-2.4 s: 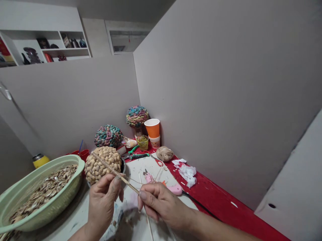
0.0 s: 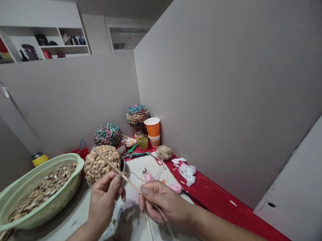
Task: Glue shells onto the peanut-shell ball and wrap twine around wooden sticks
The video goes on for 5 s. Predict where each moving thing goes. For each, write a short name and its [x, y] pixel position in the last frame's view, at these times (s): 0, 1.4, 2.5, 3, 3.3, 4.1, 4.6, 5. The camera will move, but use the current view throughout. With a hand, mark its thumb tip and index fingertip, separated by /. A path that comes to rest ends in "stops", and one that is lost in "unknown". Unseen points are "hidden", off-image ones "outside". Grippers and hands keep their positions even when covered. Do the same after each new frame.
right hand: [140, 187]/[141, 210] [138, 191]/[138, 210] [135, 196]/[141, 203] [137, 194]/[138, 215] [135, 195]/[142, 204] [137, 192]/[141, 205] [140, 190]/[140, 210] [137, 192]/[141, 199]

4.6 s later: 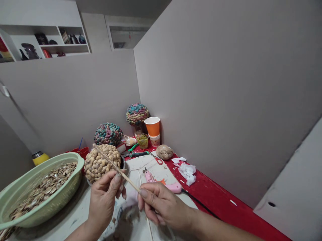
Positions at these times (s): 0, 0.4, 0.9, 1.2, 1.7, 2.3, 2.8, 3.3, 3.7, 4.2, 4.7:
left hand: [119, 177]/[122, 177] [118, 176]/[120, 182] [118, 177]/[119, 182] [119, 178]/[120, 185] [119, 178]/[121, 182] [121, 179]/[122, 182] [121, 178]/[122, 183] [120, 179]/[121, 182] [121, 178]/[124, 179] stops
right hand: [140, 189]/[140, 209] [137, 191]/[141, 198] [138, 191]/[137, 204] [138, 192]/[141, 199] [138, 192]/[137, 206] [138, 192]/[136, 207] [138, 189]/[137, 207] [138, 190]/[139, 204] [140, 189]/[141, 209] [134, 195]/[139, 197] [139, 187]/[139, 208]

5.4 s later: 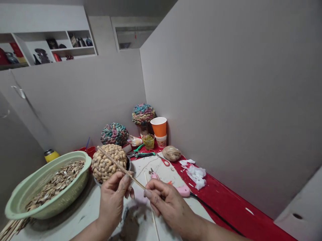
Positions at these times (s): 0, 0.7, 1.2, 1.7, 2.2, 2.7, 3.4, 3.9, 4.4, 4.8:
twine-wrapped wooden stick: [132, 177] [133, 178] [133, 181] [139, 188] [141, 190] [143, 188] [148, 189] [145, 202] [144, 212] [150, 212]
left hand: [127, 177]/[130, 182] [128, 178]/[130, 183] [128, 179]/[132, 182] [137, 183]/[139, 188] [139, 188]/[140, 190] [141, 189]/[144, 198] [139, 202]/[153, 194] [141, 209]/[144, 210] [141, 212]/[141, 217] [146, 213]/[146, 220]
right hand: [143, 189]/[147, 201] [141, 194]/[146, 198] [143, 192]/[143, 204] [150, 181]/[141, 179] [140, 197]/[146, 190] [144, 192]/[141, 187] [145, 200]/[145, 199] [145, 210]/[142, 206] [144, 215]/[142, 210] [146, 203]/[150, 215]

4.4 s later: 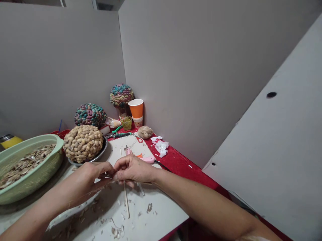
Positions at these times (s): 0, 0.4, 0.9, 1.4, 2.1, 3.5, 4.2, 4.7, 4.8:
twine-wrapped wooden stick: [114, 178] [117, 177] [110, 171] [98, 184] [91, 183] [100, 197] [84, 189] [88, 189] [90, 190]
red-handled scissors: [138, 139] [138, 139] [138, 139] [134, 138] [138, 139] [108, 209] [110, 220] [110, 211] [109, 206]
left hand: [111, 178]/[111, 182] [115, 178]/[115, 183] [112, 171]/[110, 173] [98, 187]/[100, 187] [90, 186]/[94, 184] [96, 206]/[99, 203] [86, 192]/[88, 190] [90, 193]/[92, 190] [91, 193]/[93, 190]
right hand: [113, 180]/[112, 177] [114, 170]/[118, 179] [131, 124]/[132, 130] [135, 142]/[137, 137] [142, 141]/[148, 141] [114, 205]/[123, 211] [113, 220]/[121, 229] [114, 203]/[117, 222] [114, 199]/[118, 219]

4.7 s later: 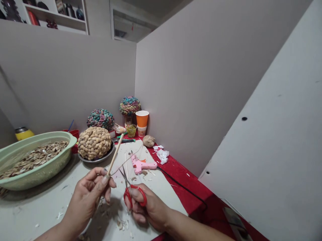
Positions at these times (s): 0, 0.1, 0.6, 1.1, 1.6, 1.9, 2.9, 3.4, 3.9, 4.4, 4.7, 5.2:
twine-wrapped wooden stick: [108, 175] [109, 177] [111, 178] [107, 173] [107, 171] [107, 170] [106, 171] [107, 172] [112, 175] [114, 180] [117, 181] [116, 183]
red-handled scissors: [130, 189] [130, 186] [131, 182] [149, 156] [142, 145] [141, 146] [139, 148] stops
left hand: [111, 177]/[109, 177] [112, 178]/[110, 178] [113, 180]/[112, 181] [108, 175]/[108, 176] [110, 173]/[109, 176] [109, 173]/[108, 175] [108, 173]/[107, 174] [109, 172]/[110, 177] [113, 175]/[114, 184] [116, 182]/[115, 181] [117, 181]/[116, 178] [117, 185]/[115, 182]
right hand: [129, 189]/[129, 208] [129, 186]/[129, 205] [130, 183]/[140, 197] [142, 157]/[148, 166] [139, 143]/[140, 141] [139, 145]/[139, 142] [128, 162]/[126, 160] [140, 136]/[138, 137] [118, 181]/[119, 188] [121, 182]/[125, 189] [121, 183]/[125, 191] [120, 184]/[124, 193]

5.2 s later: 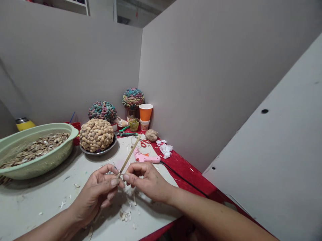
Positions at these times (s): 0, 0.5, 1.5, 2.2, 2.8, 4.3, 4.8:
twine-wrapped wooden stick: [119, 175] [120, 176] [112, 169] stops
pink hot glue gun: [141, 157] [141, 157] [140, 158] [141, 160] [152, 147] [142, 180] [140, 181]
left hand: [121, 178]/[117, 175] [121, 176]/[119, 177] [115, 167]/[109, 176] stops
right hand: [123, 176]/[127, 186] [122, 178]/[128, 186] [148, 162]/[146, 160] [149, 165]/[140, 153] [158, 152]/[151, 147] [132, 189]/[146, 189] [132, 188]/[145, 189]

